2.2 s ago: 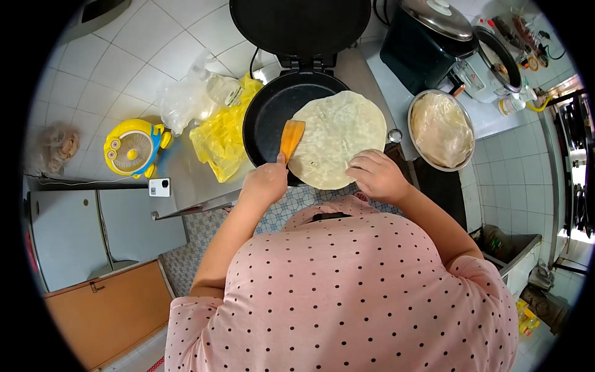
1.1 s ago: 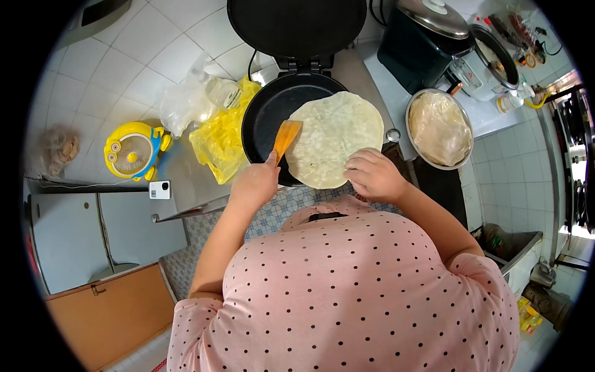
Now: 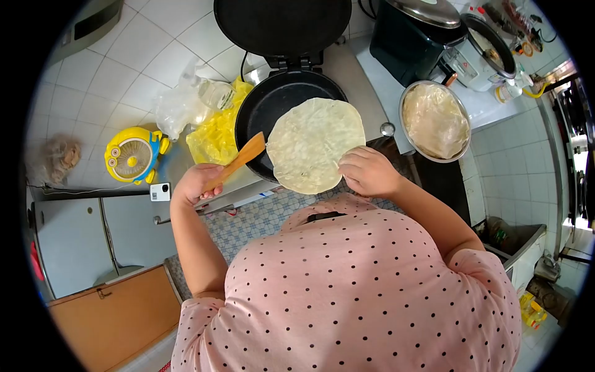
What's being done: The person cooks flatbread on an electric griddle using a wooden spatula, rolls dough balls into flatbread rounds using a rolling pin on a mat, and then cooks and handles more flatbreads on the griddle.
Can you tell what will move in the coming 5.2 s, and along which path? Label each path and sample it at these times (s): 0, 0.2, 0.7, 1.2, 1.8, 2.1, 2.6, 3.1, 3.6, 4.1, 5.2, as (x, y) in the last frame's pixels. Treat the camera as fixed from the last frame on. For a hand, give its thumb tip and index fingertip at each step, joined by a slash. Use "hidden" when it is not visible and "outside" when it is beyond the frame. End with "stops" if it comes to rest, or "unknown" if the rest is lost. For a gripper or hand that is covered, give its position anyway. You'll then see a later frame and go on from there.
wooden spatula: (236, 162) (237, 153) (275, 153) (276, 153) (276, 153) (271, 167) (280, 143) stops
round pale flatbread: (315, 145) (317, 146) (319, 145) (318, 146) (318, 145) (317, 133) (301, 126) (296, 125) stops
left hand: (221, 167)/(228, 174) (228, 169)/(232, 172) (272, 179)/(268, 167) (271, 181)/(267, 171) (271, 180)/(267, 169) (268, 191)/(263, 179) (275, 169)/(272, 153) (273, 166)/(274, 156) (280, 167)/(275, 154) (273, 166)/(275, 156) (273, 168)/(274, 157)
right hand: (349, 176)/(344, 172) (349, 176)/(344, 172) (349, 178)/(343, 173) (347, 177)/(340, 171) (349, 179)/(340, 172) (367, 149)/(359, 140) (339, 163)/(333, 158) (344, 173)/(341, 168) (353, 168)/(349, 164) (350, 170)/(347, 166) unknown

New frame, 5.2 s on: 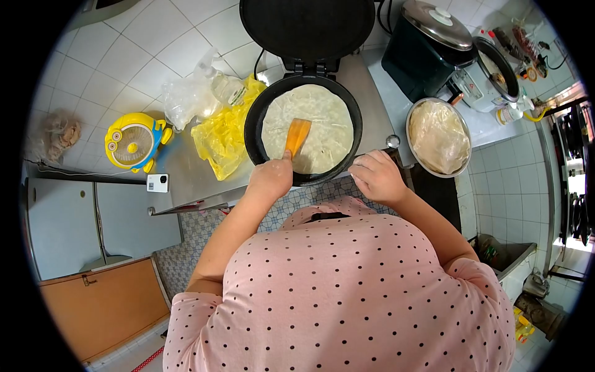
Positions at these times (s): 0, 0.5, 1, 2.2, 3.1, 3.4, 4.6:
wooden spatula: (295, 142) (295, 142) (295, 143) (272, 175) (282, 148) (285, 152) (284, 160)
round pale flatbread: (308, 128) (308, 128) (308, 128) (302, 130) (301, 138) (303, 138) (301, 147)
left hand: (282, 168)/(283, 158) (282, 168)/(283, 157) (282, 169)/(283, 157) (267, 201)/(263, 187) (276, 178)/(273, 162) (277, 181)/(276, 165) (277, 189)/(276, 173)

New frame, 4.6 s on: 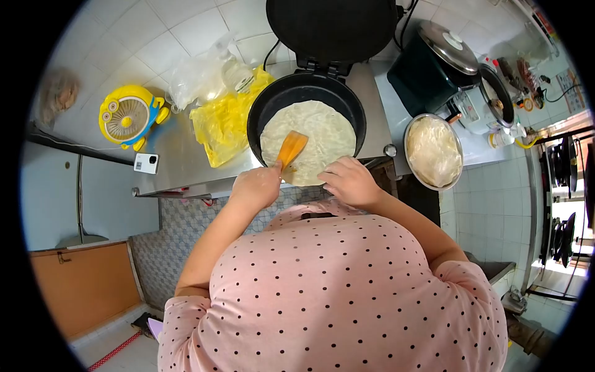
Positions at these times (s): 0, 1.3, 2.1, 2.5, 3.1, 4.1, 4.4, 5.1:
wooden spatula: (287, 153) (309, 147) (314, 141) (314, 141) (315, 141) (299, 137) (294, 143) (295, 143)
round pale flatbread: (308, 142) (327, 156) (325, 156) (326, 154) (326, 155) (332, 151) (339, 151) (340, 151)
left hand: (277, 182)/(276, 166) (297, 169)/(296, 156) (299, 165)/(300, 150) (297, 166)/(299, 149) (297, 167)/(299, 150) (284, 161)/(284, 147) (280, 167)/(281, 155) (285, 167)/(280, 159)
right hand: (328, 189)/(325, 179) (366, 178)/(360, 169) (348, 190)/(341, 183) (344, 192)/(339, 188) (344, 194)/(339, 189) (347, 189)/(338, 188) (362, 184)/(353, 178) (348, 194)/(342, 188)

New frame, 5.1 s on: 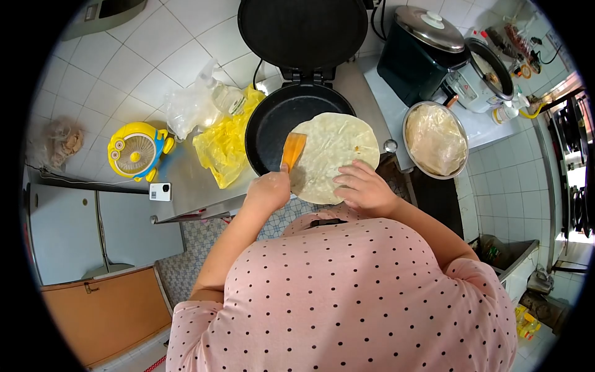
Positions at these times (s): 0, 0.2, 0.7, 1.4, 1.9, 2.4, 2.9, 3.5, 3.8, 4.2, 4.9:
wooden spatula: (291, 155) (291, 155) (290, 156) (281, 157) (290, 156) (291, 157) (280, 159) (287, 150) stops
right hand: (348, 197)/(340, 193) (347, 198)/(339, 194) (347, 196)/(340, 193) (359, 188)/(354, 182) (354, 195)/(346, 190) (350, 198)/(343, 194) (349, 184)/(344, 180) (354, 187)/(348, 181) stops

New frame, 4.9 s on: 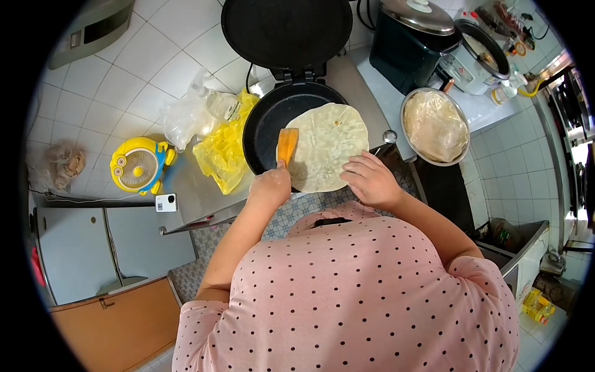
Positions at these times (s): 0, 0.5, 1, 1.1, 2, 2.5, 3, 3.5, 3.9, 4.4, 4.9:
wooden spatula: (285, 151) (285, 151) (285, 151) (285, 151) (281, 148) (208, 153) (276, 157) (283, 150) stops
round pale flatbread: (324, 148) (324, 148) (324, 148) (324, 148) (323, 147) (291, 120) (322, 145) stops
left hand: (281, 177)/(276, 164) (281, 176)/(278, 164) (281, 178)/(276, 163) (281, 179)/(276, 162) (274, 169)/(271, 158) (219, 185)/(211, 169) (275, 186)/(270, 169) (279, 174)/(276, 166) stops
right hand: (353, 183)/(344, 175) (353, 184)/(345, 177) (352, 184)/(345, 177) (352, 184)/(345, 177) (346, 179)/(335, 174) (343, 105)/(334, 104) (362, 144)/(365, 125) (372, 161)/(355, 142) (357, 174)/(346, 168) (355, 175)/(345, 168) (344, 182)/(331, 156)

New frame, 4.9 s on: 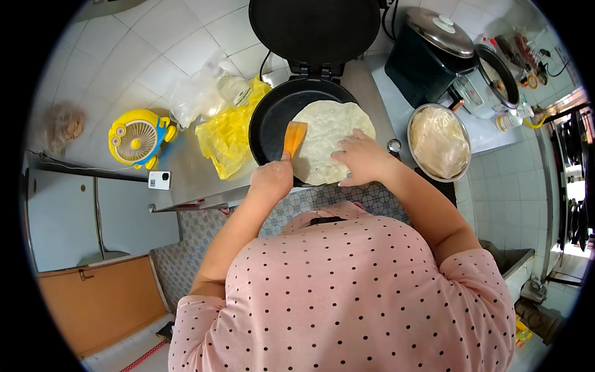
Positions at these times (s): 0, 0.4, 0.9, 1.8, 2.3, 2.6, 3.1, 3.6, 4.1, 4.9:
left hand: (283, 169)/(282, 158) (288, 171)/(283, 156) (284, 167)/(281, 159) (283, 169)/(281, 157) (283, 169)/(281, 158) (283, 169)/(281, 157) (284, 170)/(282, 157) (282, 170)/(281, 157) (281, 171)/(276, 161) (293, 180)/(286, 161)
right hand: (346, 184)/(337, 156) (346, 184)/(335, 157) (356, 183)/(346, 163) (359, 175)/(353, 168) (359, 177)/(356, 169) (360, 178)/(357, 170) (360, 177)/(357, 171) (360, 177)/(358, 172) (362, 174)/(350, 165) (364, 176)/(357, 170)

